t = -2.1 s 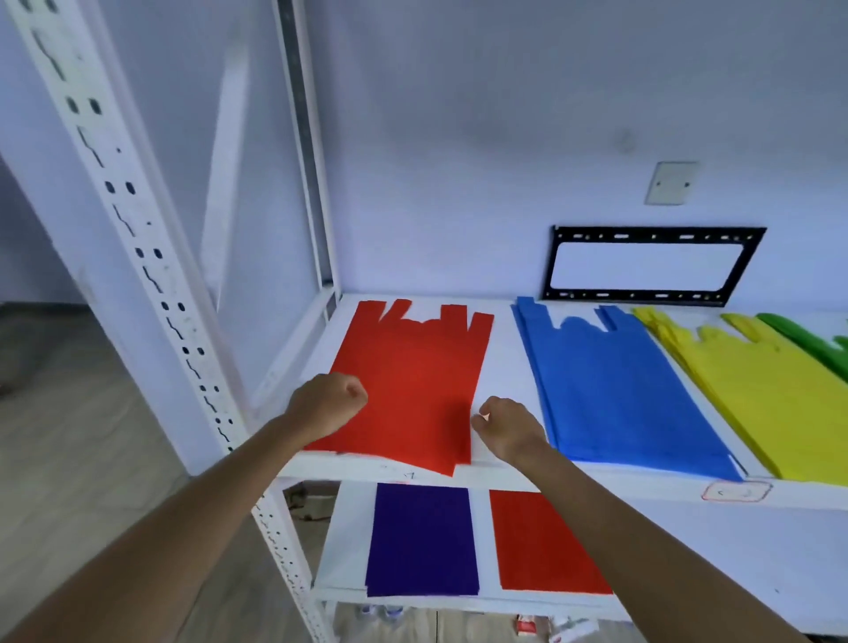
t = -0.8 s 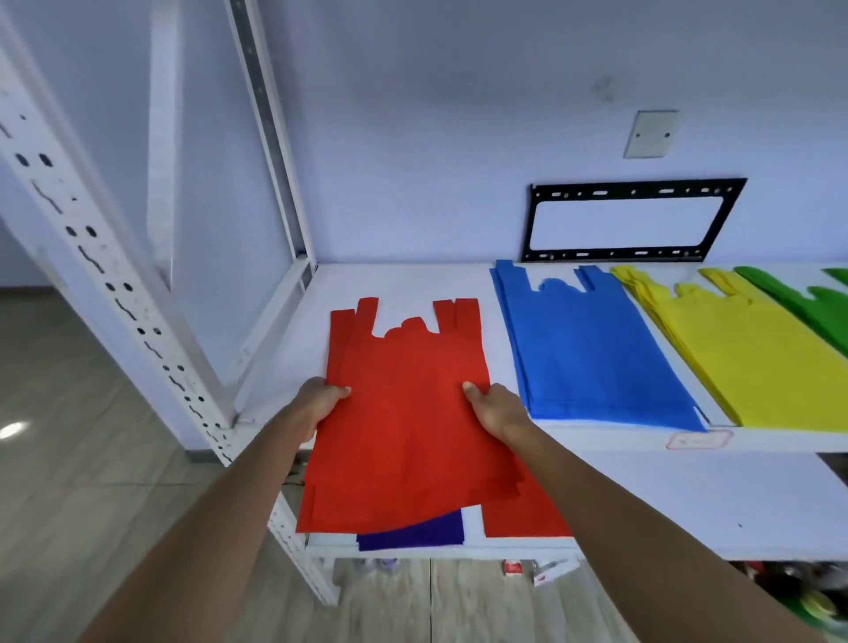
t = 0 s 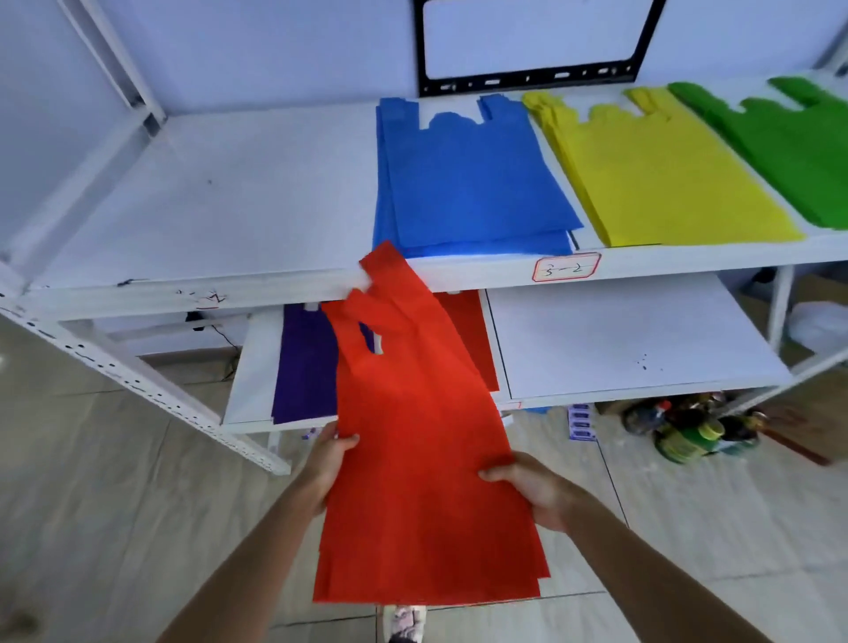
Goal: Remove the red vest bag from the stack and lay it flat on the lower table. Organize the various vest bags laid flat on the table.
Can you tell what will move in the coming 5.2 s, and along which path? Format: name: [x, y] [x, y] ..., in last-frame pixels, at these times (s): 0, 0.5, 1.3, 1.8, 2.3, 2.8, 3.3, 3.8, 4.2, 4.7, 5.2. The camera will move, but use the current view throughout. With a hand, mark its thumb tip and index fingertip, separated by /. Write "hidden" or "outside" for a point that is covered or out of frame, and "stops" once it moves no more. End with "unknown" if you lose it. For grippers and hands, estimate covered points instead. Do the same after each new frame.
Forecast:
stack of red vest bags: [421, 457] [445, 320] [444, 346] stops
stack of blue vest bags: [466, 179] [466, 179] [466, 179] [466, 179] [466, 179] [464, 189] [468, 198] [451, 199] [456, 203] [448, 210] [449, 210]
left hand: [358, 440]/[360, 421] [397, 302]/[402, 293] [400, 336]/[391, 320] [434, 365]/[425, 344] [399, 238]/[390, 259] [378, 184]/[363, 208] [405, 214]/[387, 213] [405, 192]/[375, 194] [398, 146]/[390, 167] [407, 137]/[402, 141] [389, 130]/[372, 129]
right hand: [481, 479]/[473, 465] [486, 322]/[479, 308] [493, 351]/[495, 334] [499, 363]/[501, 349] [565, 250]/[559, 264] [533, 202]/[550, 205] [541, 196]/[547, 211] [541, 184]/[537, 178] [509, 176]/[525, 165] [496, 156]/[510, 173] [539, 195]/[535, 181]

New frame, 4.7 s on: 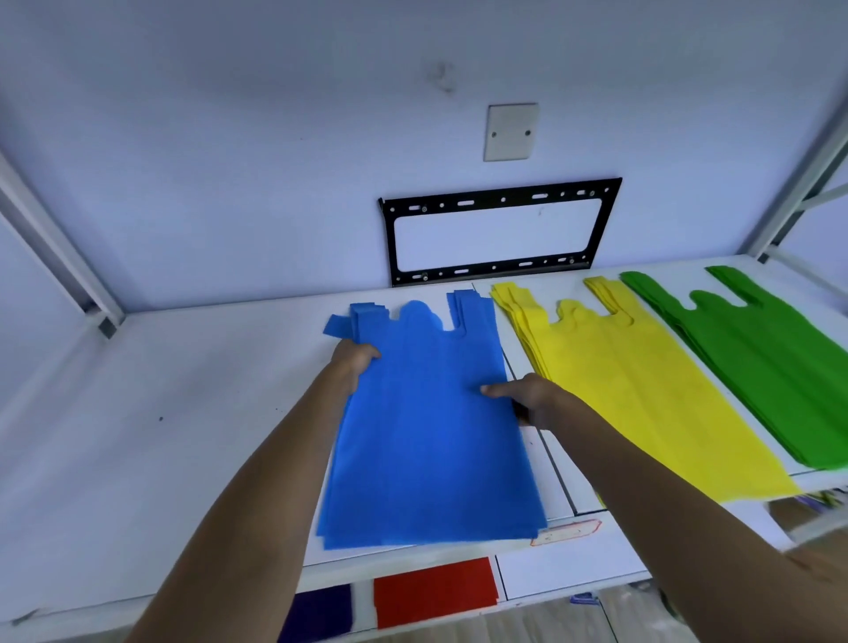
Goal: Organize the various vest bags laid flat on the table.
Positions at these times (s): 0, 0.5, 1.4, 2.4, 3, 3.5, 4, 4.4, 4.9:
stack of yellow vest bags: [633, 395] [633, 395] [633, 395] [628, 400] [612, 393] [609, 387] stops
stack of green vest bags: [771, 369] [771, 369] [771, 369] [771, 369] [771, 369] [771, 369] [791, 377] [796, 374] [825, 374]
left hand: [382, 357]/[376, 354] [363, 351]/[346, 344] [433, 332]/[432, 314] [562, 359]/[536, 355] [544, 337]/[519, 346] [675, 309]/[664, 333] [699, 338]/[678, 333] [706, 331]/[684, 332] [704, 327]/[681, 315]
right hand: [476, 393]/[490, 396] [524, 435]/[517, 411] [619, 398]/[616, 394] [724, 431]/[719, 428] [709, 417]/[700, 412] outside outside outside outside

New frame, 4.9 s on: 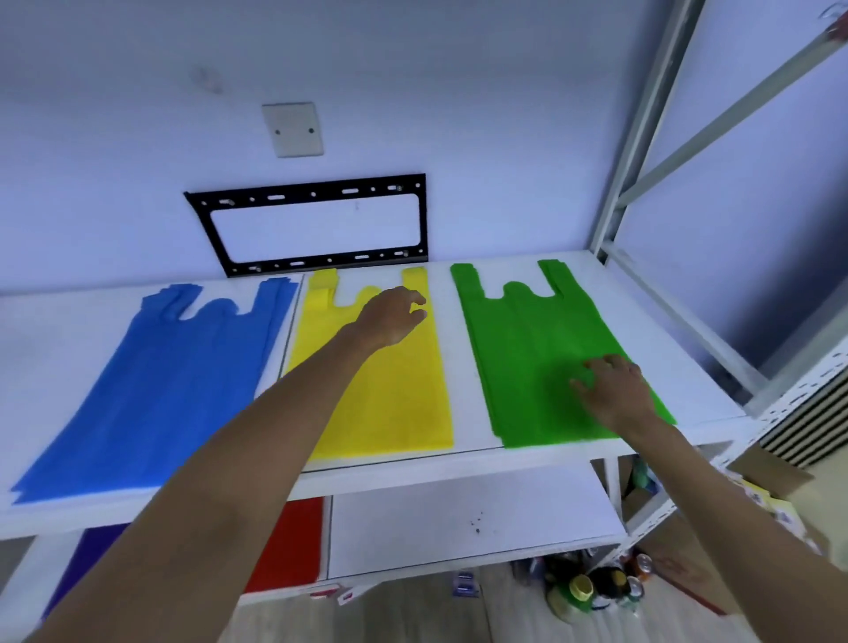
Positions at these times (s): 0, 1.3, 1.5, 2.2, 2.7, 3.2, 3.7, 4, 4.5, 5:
stack of red vest bags: [292, 541] [292, 541] [292, 541] [292, 541] [292, 541] [292, 541] [292, 541] [245, 519] [254, 516] [246, 519]
stack of purple vest bags: [90, 557] [90, 557] [90, 557] [130, 530] [137, 527] [134, 529] [136, 522] stops
left hand: [423, 308]/[421, 298] outside outside [108, 525]/[93, 529] [102, 520]/[100, 522] [96, 509]/[90, 517] [202, 498]/[189, 520] [235, 519]/[221, 518] [241, 497]/[240, 497] [231, 495]/[227, 490]
right hand: [572, 381]/[589, 364] outside/[62, 635] outside/[77, 632] [156, 566]/[188, 551] [159, 557]/[186, 551] [168, 551]/[180, 548] [299, 540]/[320, 534] [295, 547]/[325, 539] [309, 541]/[323, 539] [309, 539]/[322, 535]

